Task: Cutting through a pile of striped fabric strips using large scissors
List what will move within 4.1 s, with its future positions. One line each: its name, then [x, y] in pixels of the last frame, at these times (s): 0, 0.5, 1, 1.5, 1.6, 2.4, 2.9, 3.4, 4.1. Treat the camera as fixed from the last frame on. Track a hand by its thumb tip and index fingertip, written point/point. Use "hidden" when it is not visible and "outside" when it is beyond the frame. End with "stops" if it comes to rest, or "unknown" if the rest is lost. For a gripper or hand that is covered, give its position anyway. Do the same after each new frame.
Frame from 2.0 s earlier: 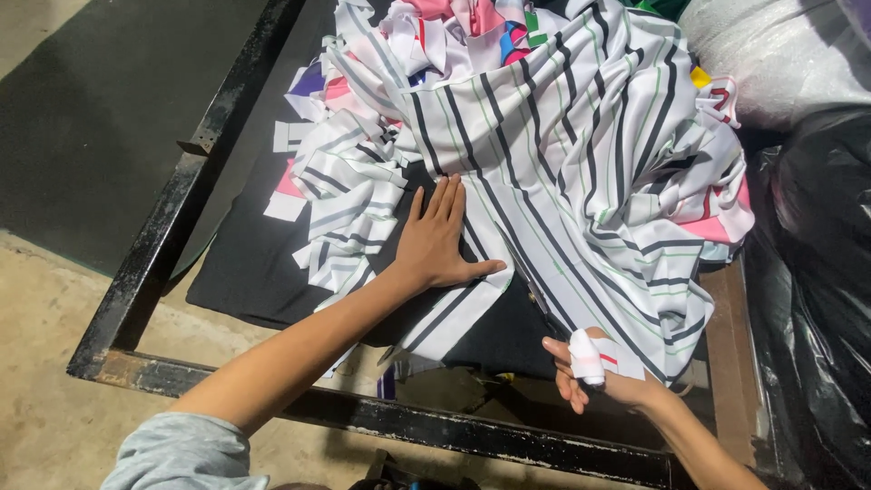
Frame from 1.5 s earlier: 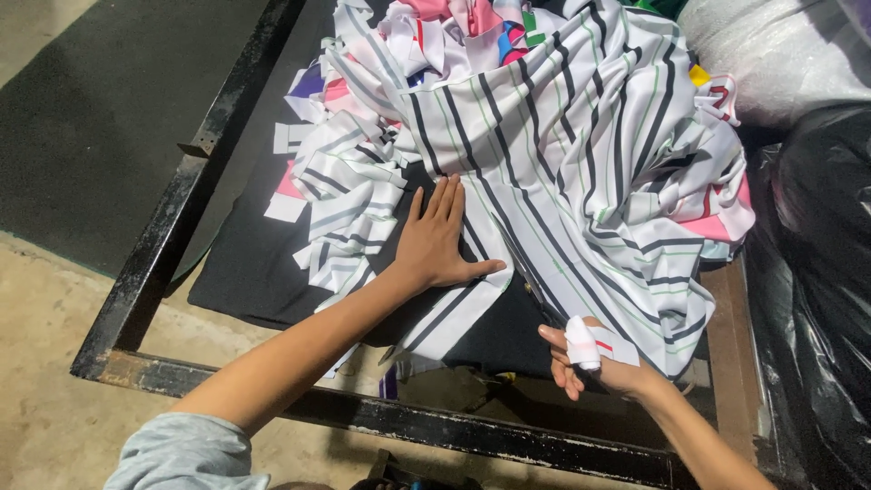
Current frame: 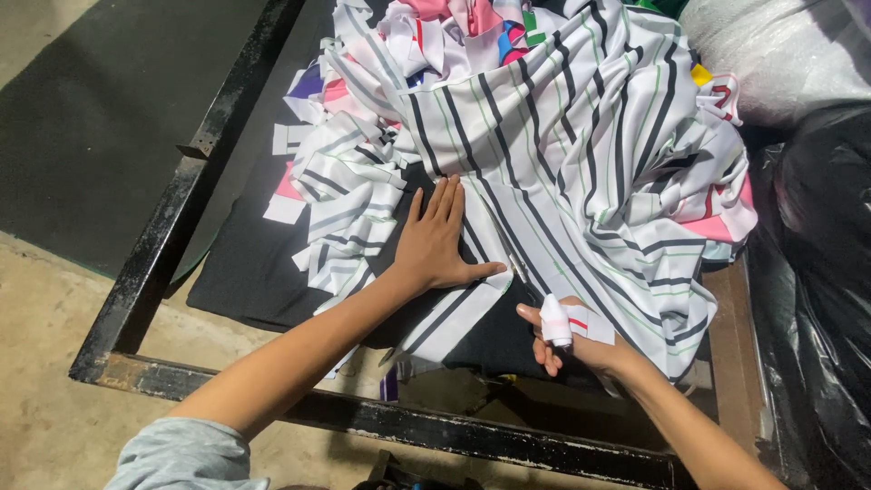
large black scissors: [523, 279] [521, 273] [519, 264] [516, 259] [513, 257] [515, 259] [583, 253] [610, 316] [519, 280]
right hand: [517, 313]/[540, 346] [514, 305]/[541, 336] [512, 295]/[538, 325] [505, 288]/[530, 318] [504, 285]/[527, 314] [518, 292]/[533, 324] [590, 302]/[594, 330] [603, 335]/[628, 363] [533, 312]/[546, 343]

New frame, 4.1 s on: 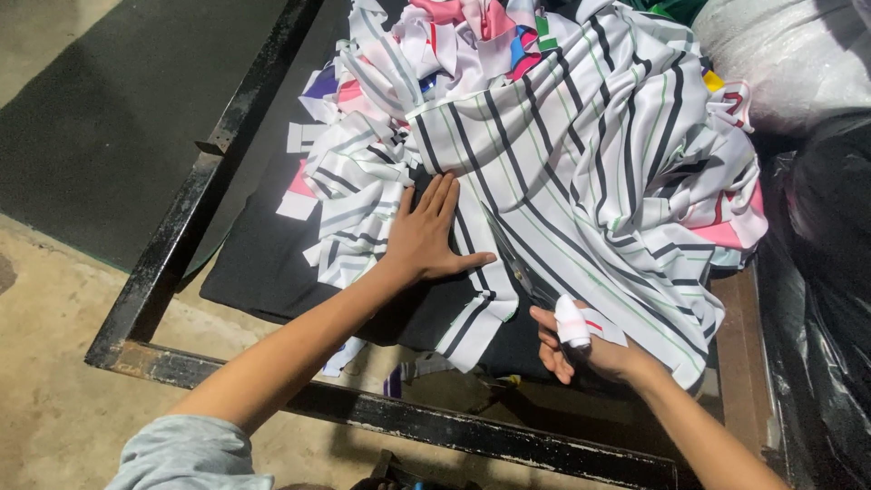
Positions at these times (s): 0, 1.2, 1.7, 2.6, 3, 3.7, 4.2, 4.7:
large black scissors: [525, 282] [517, 270] [514, 271] [508, 266] [508, 259] stops
right hand: [538, 314]/[550, 346] [517, 295]/[536, 329] [518, 313]/[531, 334] [500, 295]/[516, 327] [496, 289]/[504, 316] [498, 318]/[507, 332] [507, 293]/[505, 313] [499, 278]/[514, 310]

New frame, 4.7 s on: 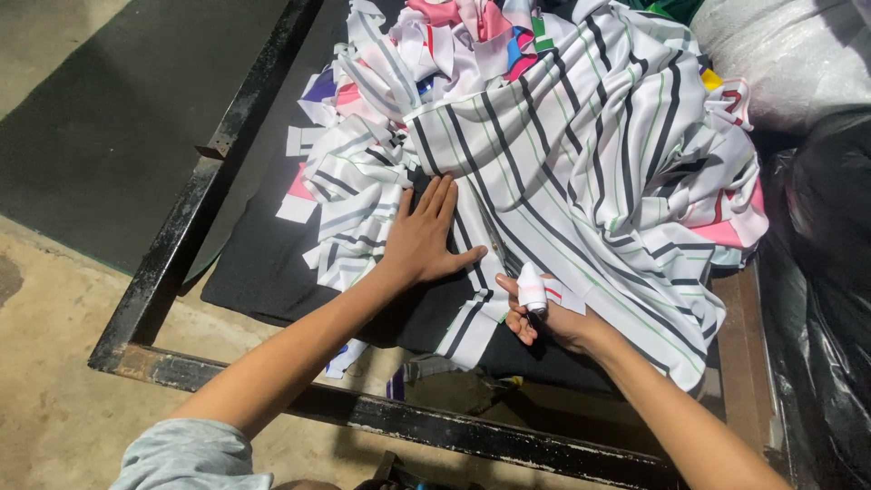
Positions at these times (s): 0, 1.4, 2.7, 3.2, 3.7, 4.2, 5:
large black scissors: [504, 255] [500, 254] [493, 245] [494, 248] [592, 227] [635, 261] [535, 300]
left hand: [486, 251]/[454, 184] [486, 252]/[453, 185] [486, 252]/[453, 185] [485, 252]/[453, 184] [490, 282]/[453, 208] [473, 243]/[448, 200] [477, 261]/[446, 187]
right hand: [498, 280]/[513, 311] [489, 292]/[510, 316] [485, 278]/[491, 301] [485, 282]/[498, 312] [574, 282]/[582, 306] [631, 322]/[649, 343] [565, 331]/[569, 370]

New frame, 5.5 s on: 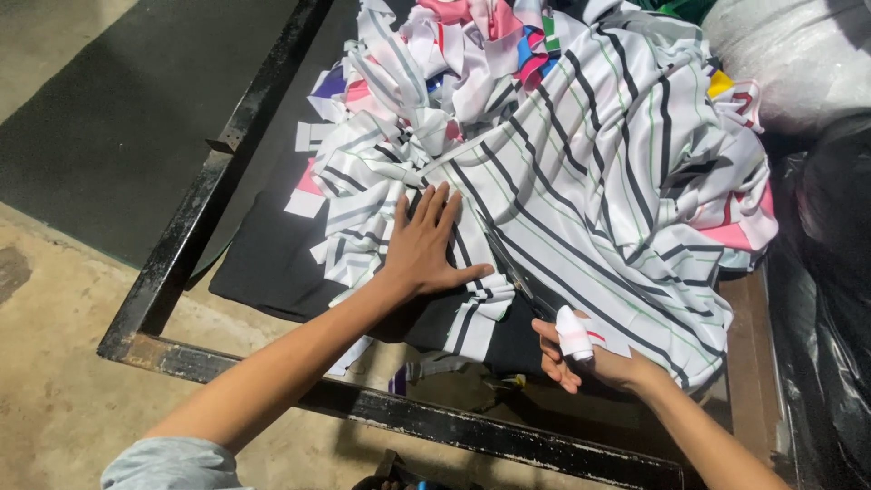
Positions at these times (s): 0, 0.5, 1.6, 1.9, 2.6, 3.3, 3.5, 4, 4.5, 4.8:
large black scissors: [521, 283] [520, 286] [515, 283] [512, 280] [510, 281] [510, 280] [509, 276] [507, 272] [501, 267] [501, 260]
right hand: [537, 326]/[541, 355] [535, 336]/[537, 352] [518, 334]/[539, 351] [519, 326]/[539, 350] [514, 342]/[528, 353] [512, 328]/[535, 354] [511, 323]/[533, 348] [507, 319]/[529, 340] [503, 305]/[528, 333] [507, 289]/[529, 323]

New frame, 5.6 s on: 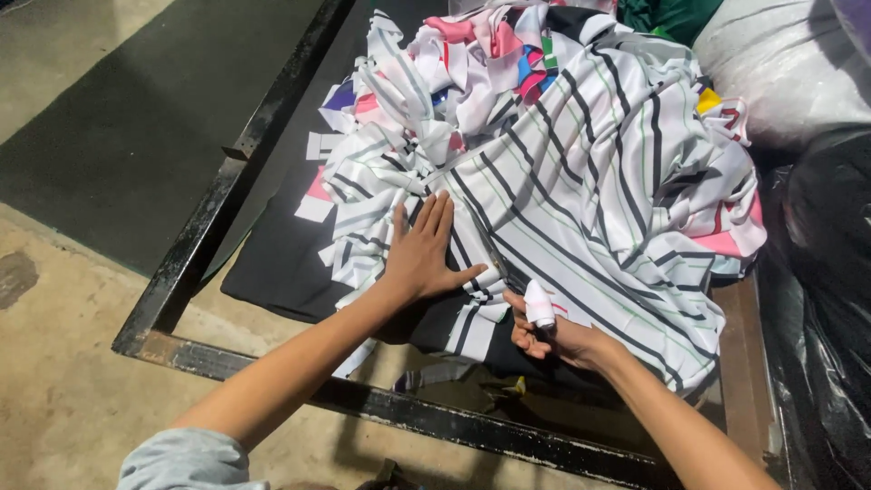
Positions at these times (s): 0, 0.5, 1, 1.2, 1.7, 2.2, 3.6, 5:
large black scissors: [501, 265] [502, 261] [497, 255] [498, 254] [500, 254] [606, 228] [629, 251] [584, 185]
white fabric with black and green stripes: [587, 211] [589, 210] [588, 209] [588, 209] [589, 211] [587, 205] [621, 216] [622, 214]
left hand: [488, 271]/[451, 203] [489, 270]/[451, 204] [489, 270]/[450, 204] [488, 270]/[450, 203] [488, 270]/[449, 203] [551, 219]/[520, 176] [425, 247]/[437, 241] [485, 241]/[493, 209]
right hand: [511, 293]/[528, 325] [507, 293]/[530, 322] [497, 285]/[525, 312] [497, 280]/[525, 310] [512, 293]/[526, 314] [639, 312]/[618, 313] [599, 302]/[603, 331] [557, 211]/[552, 228]

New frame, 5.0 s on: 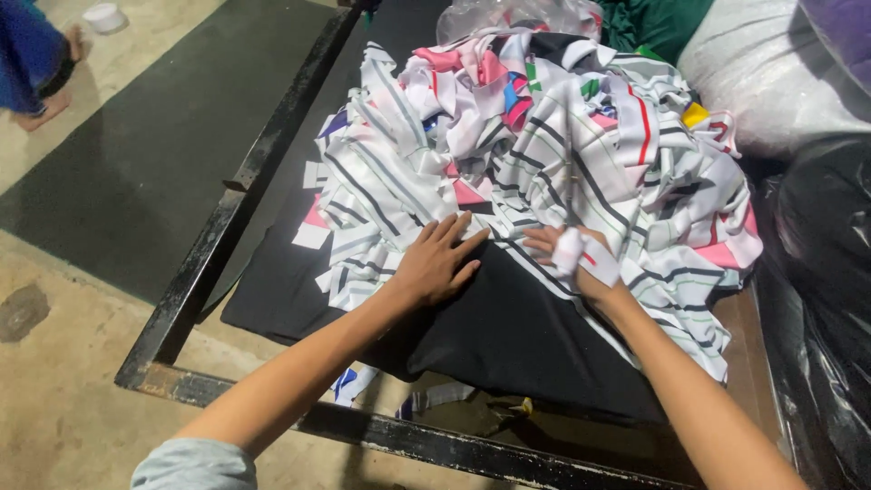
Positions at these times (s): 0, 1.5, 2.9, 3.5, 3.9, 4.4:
large black scissors: [573, 204] [579, 192] [507, 311] [506, 312] [504, 308] [502, 303]
white fabric with black and green stripes: [612, 231] [608, 233] [604, 251] [603, 250] stops
left hand: [479, 262]/[485, 231] [460, 268]/[466, 246] [472, 284]/[468, 259] stops
right hand: [548, 230]/[544, 247] [545, 245]/[543, 241] [510, 355]/[533, 406] [506, 354]/[534, 405] [500, 349]/[530, 398] [495, 342]/[522, 396]

